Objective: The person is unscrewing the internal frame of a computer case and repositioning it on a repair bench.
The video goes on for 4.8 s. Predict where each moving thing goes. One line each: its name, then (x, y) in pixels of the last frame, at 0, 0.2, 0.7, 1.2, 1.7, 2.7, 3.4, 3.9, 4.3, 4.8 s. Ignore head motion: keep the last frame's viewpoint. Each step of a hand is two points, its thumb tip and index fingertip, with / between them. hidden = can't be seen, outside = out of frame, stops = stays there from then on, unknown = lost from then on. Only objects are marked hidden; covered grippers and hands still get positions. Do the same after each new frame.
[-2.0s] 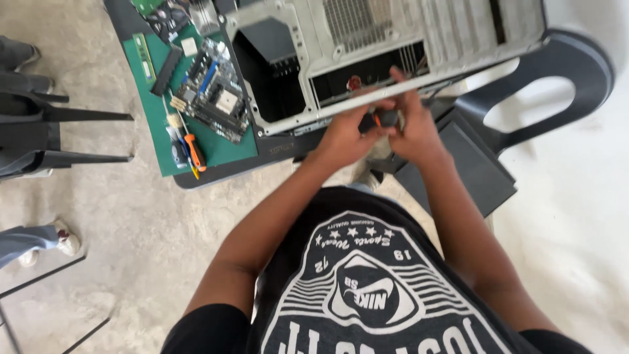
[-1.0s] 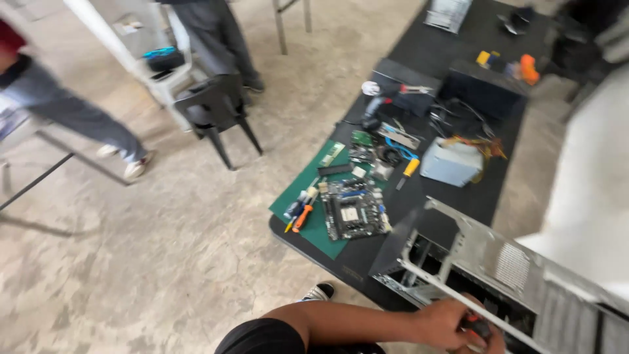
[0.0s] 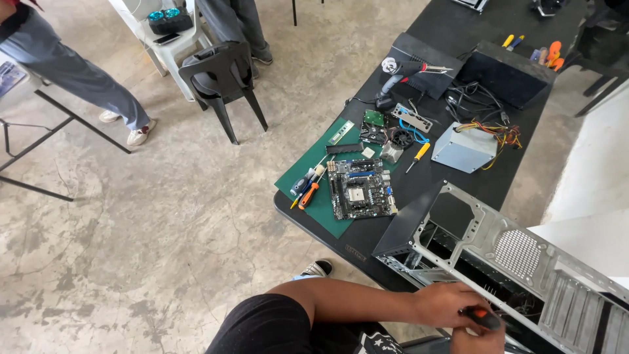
black and orange screwdriver: (482, 317) (484, 320) (494, 322) (487, 320) (484, 317) (483, 318) (463, 329) (424, 276) (423, 273) (415, 265)
left hand: (479, 327)/(490, 311) (483, 335)/(480, 314) (485, 319)/(501, 311) (478, 328)/(492, 318) (485, 324)/(496, 312) (486, 326)/(490, 315) (460, 341)/(475, 328) (429, 296)/(434, 272) (425, 293)/(435, 272) (414, 285)/(426, 265)
right hand: (467, 324)/(481, 314) (468, 323)/(477, 312) (476, 324)/(493, 308) (466, 326)/(480, 313) (464, 317)/(480, 295) (459, 325)/(471, 311) (440, 321)/(446, 315) (434, 300)/(435, 303) (437, 302)/(435, 310) (436, 298)/(429, 302)

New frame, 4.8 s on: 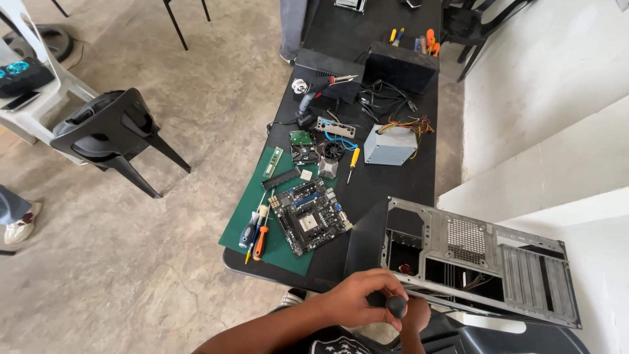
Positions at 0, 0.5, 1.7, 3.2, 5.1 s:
black and orange screwdriver: (393, 305) (378, 282) (323, 286) (244, 192) (289, 166)
left hand: (400, 327)/(403, 300) (379, 297)/(388, 277) (314, 309)/(310, 297) (248, 203)/(241, 207) (294, 171)/(289, 175)
right hand: (410, 294)/(405, 300) (416, 303)/(413, 304) (318, 297)/(317, 309) (347, 323)/(341, 325) (353, 344)/(352, 341)

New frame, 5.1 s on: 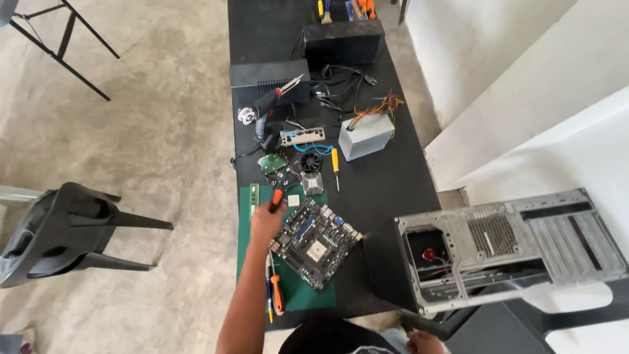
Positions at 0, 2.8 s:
black and orange screwdriver: (276, 201) (459, 346)
left hand: (283, 205)/(280, 210) outside/(463, 348)
right hand: (406, 338)/(405, 334) outside

